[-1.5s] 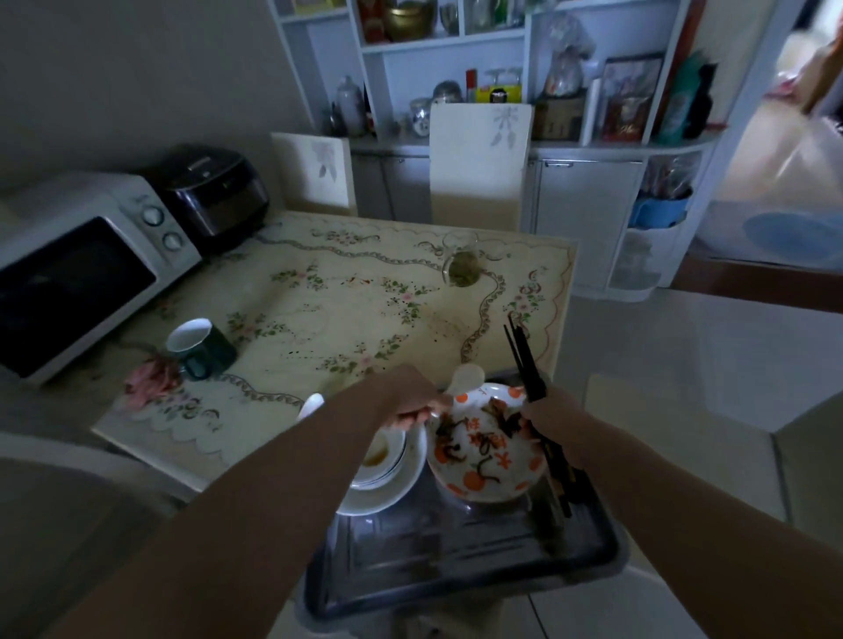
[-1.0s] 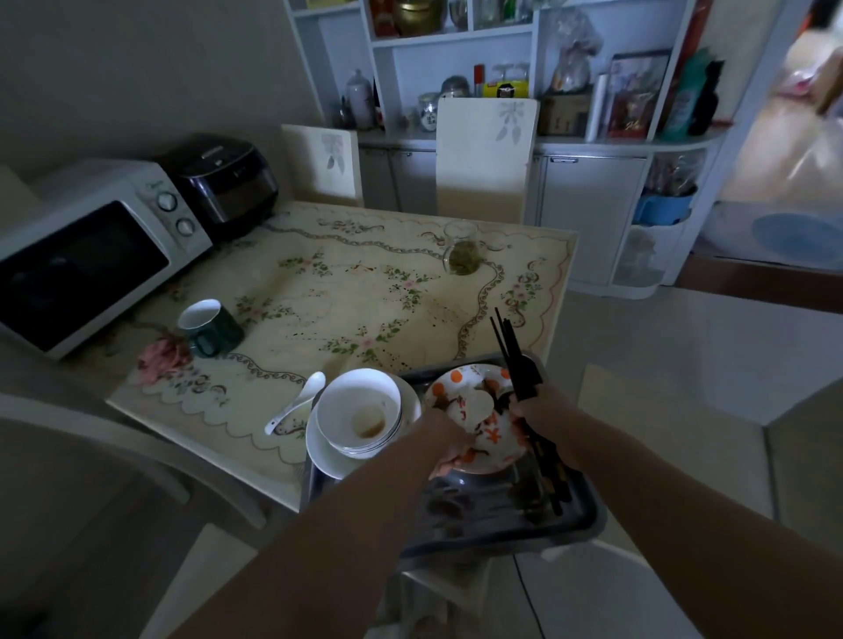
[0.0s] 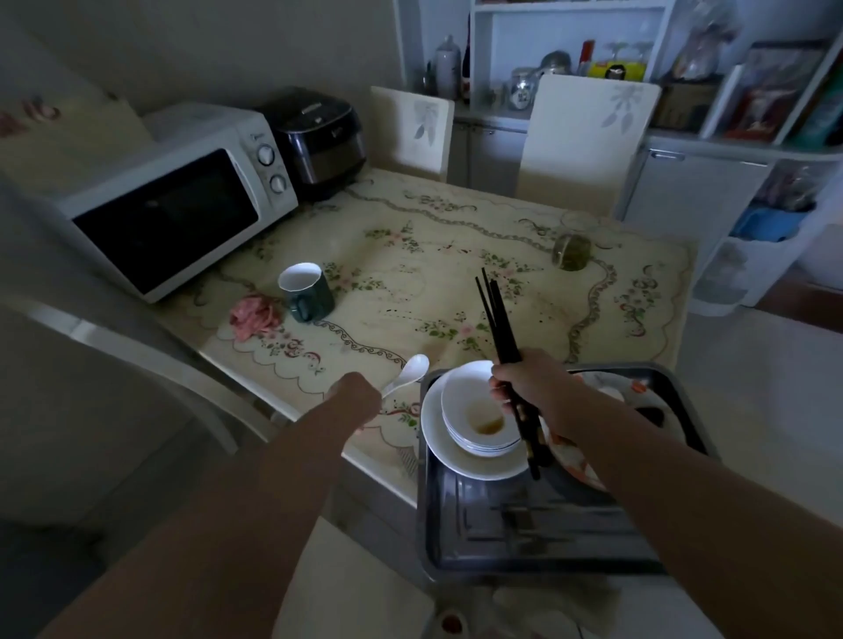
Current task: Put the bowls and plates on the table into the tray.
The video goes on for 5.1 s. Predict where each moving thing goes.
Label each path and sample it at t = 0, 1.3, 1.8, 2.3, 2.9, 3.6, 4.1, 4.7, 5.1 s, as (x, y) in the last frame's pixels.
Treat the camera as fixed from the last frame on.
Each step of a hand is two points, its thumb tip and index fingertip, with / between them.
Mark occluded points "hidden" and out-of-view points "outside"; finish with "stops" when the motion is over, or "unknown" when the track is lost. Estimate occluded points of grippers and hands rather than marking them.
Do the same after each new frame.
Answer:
white ceramic spoon: (403, 378) (589, 375) (583, 425) (580, 435) stops
bunch of black chopsticks: (512, 373) (682, 442) (697, 477) (632, 446) (597, 482) (588, 524) (567, 527) stops
left hand: (368, 394)/(368, 399) (574, 392)/(555, 404) (592, 442)/(563, 437) (624, 464)/(615, 474) (541, 542)/(555, 538) (526, 511)/(520, 498) (518, 504)/(515, 520) (378, 385)/(382, 392) unknown
right hand: (495, 375)/(498, 374) (667, 436)/(661, 433) (699, 484)/(703, 483) (641, 455)/(626, 455) (598, 509)/(582, 532) (674, 501)/(669, 522) (615, 467)/(605, 471) (486, 354)/(475, 351) (415, 316)/(404, 317)

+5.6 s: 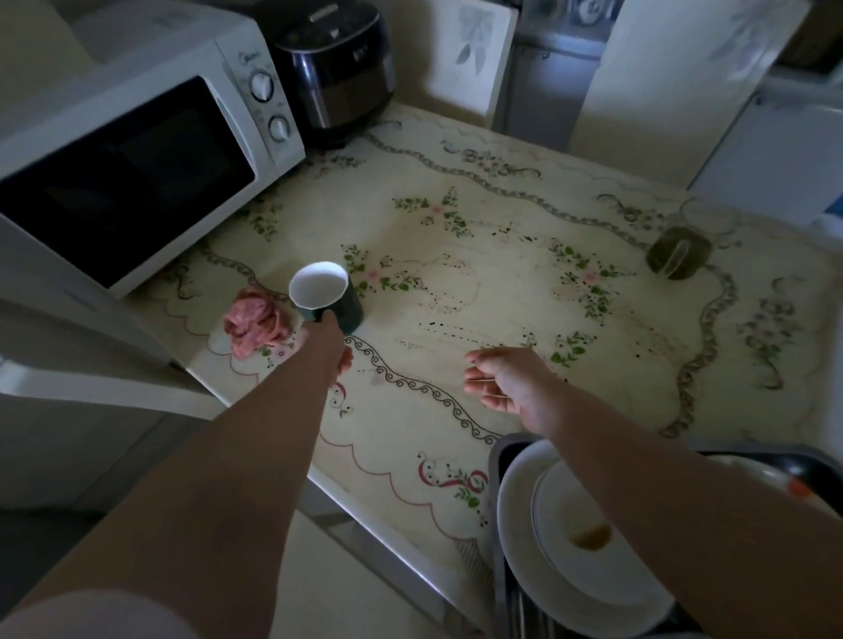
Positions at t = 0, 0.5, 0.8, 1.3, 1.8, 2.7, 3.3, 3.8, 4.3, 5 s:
dark green mug: (327, 298) (433, 317) (572, 396) outside outside outside outside stops
left hand: (328, 316)/(330, 326) (411, 346)/(424, 360) (529, 428)/(537, 469) outside outside outside outside (740, 624)/(723, 629) (697, 419)/(732, 437) (668, 290)/(689, 296)
right hand: (482, 365)/(466, 364) (547, 388)/(526, 383) (700, 474)/(700, 489) outside outside outside outside outside outside/(821, 431) (682, 281)/(668, 276)

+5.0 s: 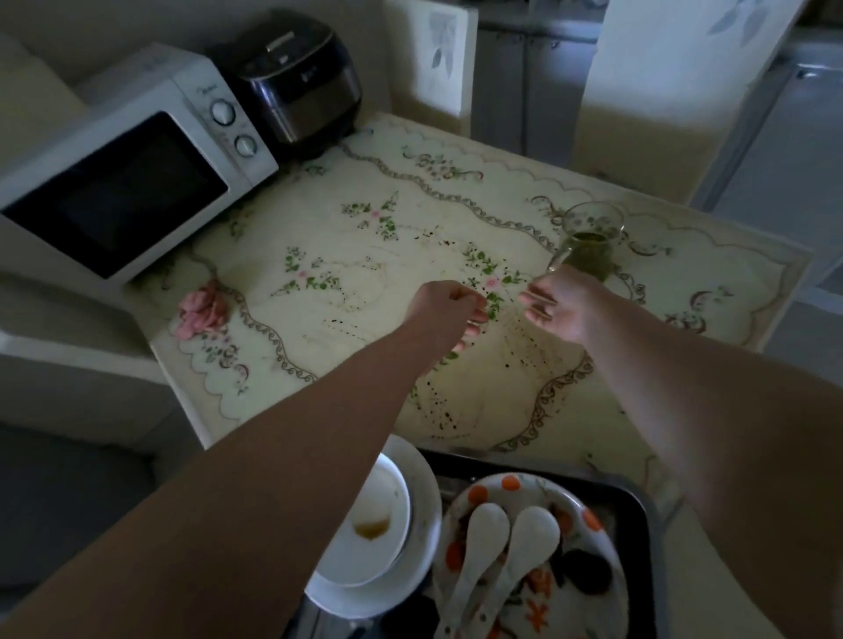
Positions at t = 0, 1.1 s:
glass mug of tea: (587, 242) (527, 620)
left hand: (469, 300)/(486, 307) (364, 638)/outside
right hand: (532, 291)/(527, 286) outside

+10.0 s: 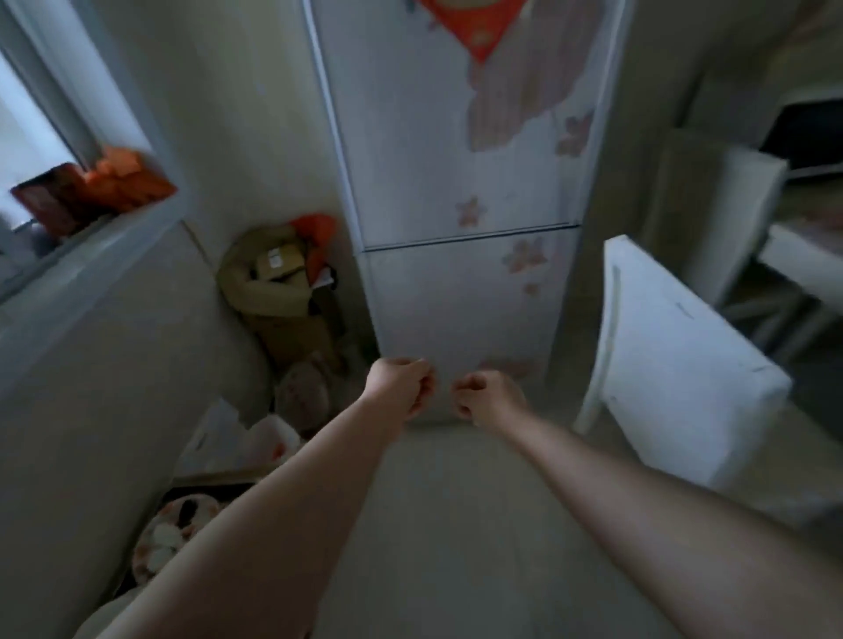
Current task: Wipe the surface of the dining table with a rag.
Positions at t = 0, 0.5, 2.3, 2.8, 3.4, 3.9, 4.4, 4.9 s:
pink rag: hidden (842, 218) (842, 218) (842, 218) outside outside outside outside
left hand: (428, 366)/(433, 375) outside outside unknown
right hand: (450, 397)/(454, 405) outside outside outside outside outside outside outside

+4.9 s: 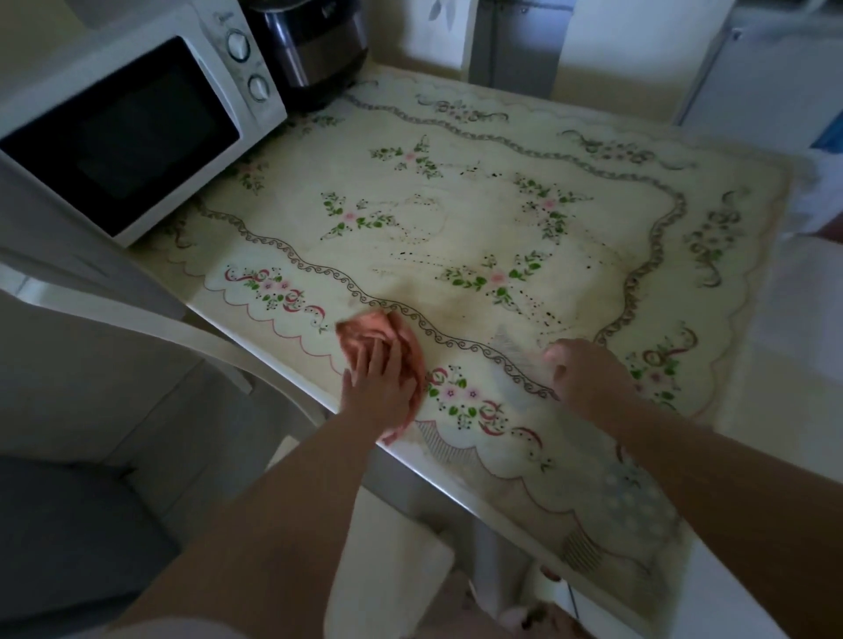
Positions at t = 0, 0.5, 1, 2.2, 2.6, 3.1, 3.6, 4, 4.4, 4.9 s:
pink rag: (382, 362) (520, 385) (390, 339) (491, 297) (363, 302) (331, 201) (439, 193) (421, 239) (345, 190) (416, 142)
left hand: (413, 372)/(394, 338) (534, 427)/(529, 379) (408, 336)/(378, 311) (507, 326)/(502, 290) (381, 296)/(359, 270) (354, 191)/(331, 173) (456, 202)/(452, 177) (434, 247)/(427, 218) (361, 180)/(342, 161) (433, 143)/(426, 119)
right hand: (563, 364)/(544, 350) (616, 385)/(597, 367) (537, 335)/(515, 317) (548, 294)/(538, 262) (521, 296)/(512, 272) (464, 224)/(472, 204) (525, 248)/(529, 222) (499, 254)/(498, 222) (455, 211)/(456, 187) (470, 190)/(476, 172)

